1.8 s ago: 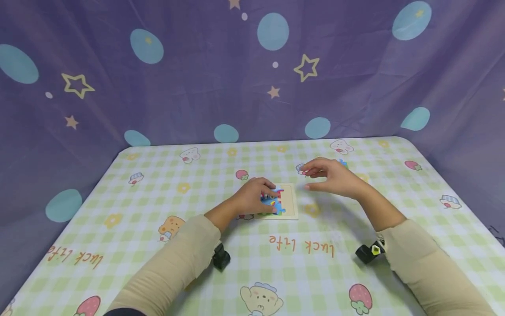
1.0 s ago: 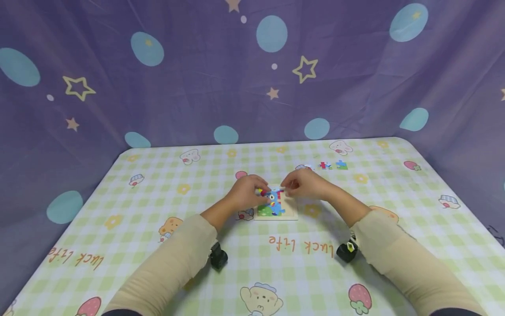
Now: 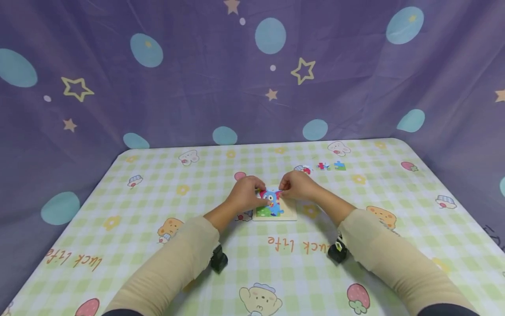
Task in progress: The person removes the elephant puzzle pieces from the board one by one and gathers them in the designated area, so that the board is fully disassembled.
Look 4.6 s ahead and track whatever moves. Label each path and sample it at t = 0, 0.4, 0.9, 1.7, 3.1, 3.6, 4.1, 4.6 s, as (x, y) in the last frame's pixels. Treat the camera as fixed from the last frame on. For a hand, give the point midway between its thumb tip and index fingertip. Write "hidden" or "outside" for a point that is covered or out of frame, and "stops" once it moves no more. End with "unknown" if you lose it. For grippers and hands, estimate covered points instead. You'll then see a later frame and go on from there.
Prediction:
light blue puzzle piece with pink tabs: (273, 191) (273, 191) (278, 187) (297, 180) (310, 179) stops
right hand: (276, 193) (276, 190) (276, 187) (295, 178) (307, 179) (307, 179) (307, 179) (303, 175)

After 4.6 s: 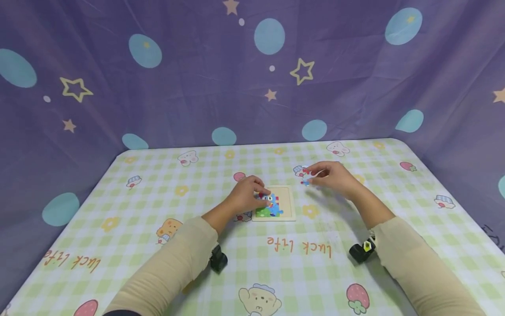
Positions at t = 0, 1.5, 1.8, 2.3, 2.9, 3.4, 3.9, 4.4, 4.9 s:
blue puzzle piece with elephant eye: (271, 201) (271, 201) (272, 201) (271, 201) (270, 200) (272, 199) (278, 197) (289, 194) (300, 187)
right hand: (302, 176) (272, 195) (270, 200) (269, 202) (268, 201) (269, 198) (275, 195) (287, 191) (298, 185)

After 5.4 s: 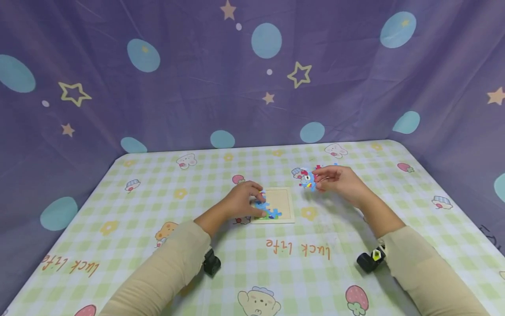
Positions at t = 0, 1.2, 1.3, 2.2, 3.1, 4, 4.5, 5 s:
blue puzzle piece with elephant eye: (309, 181) (323, 180) stops
right hand: (308, 180) (321, 178) (322, 179) (320, 175) (300, 180) (277, 200) (270, 213) (269, 216)

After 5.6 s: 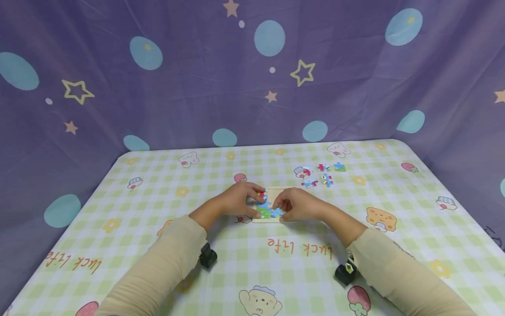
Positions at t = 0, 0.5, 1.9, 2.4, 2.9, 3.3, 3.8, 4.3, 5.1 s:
blue and green puzzle piece: (275, 212) (275, 212) (307, 193) (320, 187) (333, 182) (338, 179) (342, 182) stops
right hand: (271, 216) (274, 210) (306, 192) (320, 187) (332, 180) (338, 178) stops

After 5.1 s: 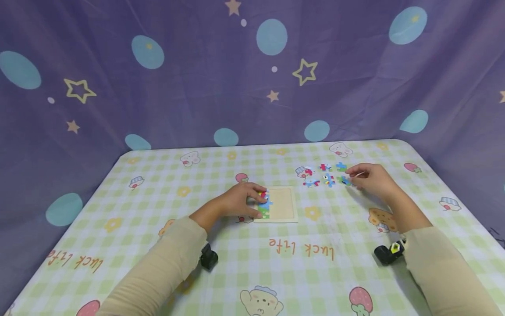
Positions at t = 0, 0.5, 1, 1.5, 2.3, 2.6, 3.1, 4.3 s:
right hand: (342, 176) (336, 175) (325, 174) (311, 175) (291, 180) (282, 182) (270, 190) (265, 199)

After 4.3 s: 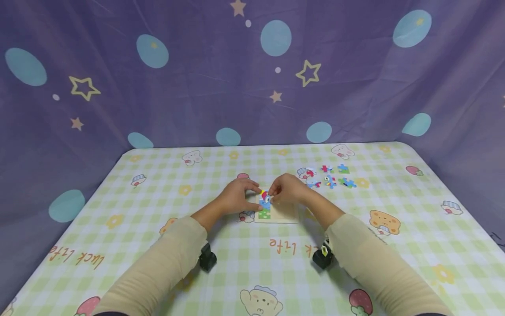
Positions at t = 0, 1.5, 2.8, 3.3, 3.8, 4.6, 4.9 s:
yellow and red puzzle piece: (264, 193) (264, 192) (267, 187) (280, 186) (293, 189) (313, 196) (317, 198)
right hand: (266, 199) (263, 196) (266, 188) (280, 187) (293, 191) (313, 197) (316, 198)

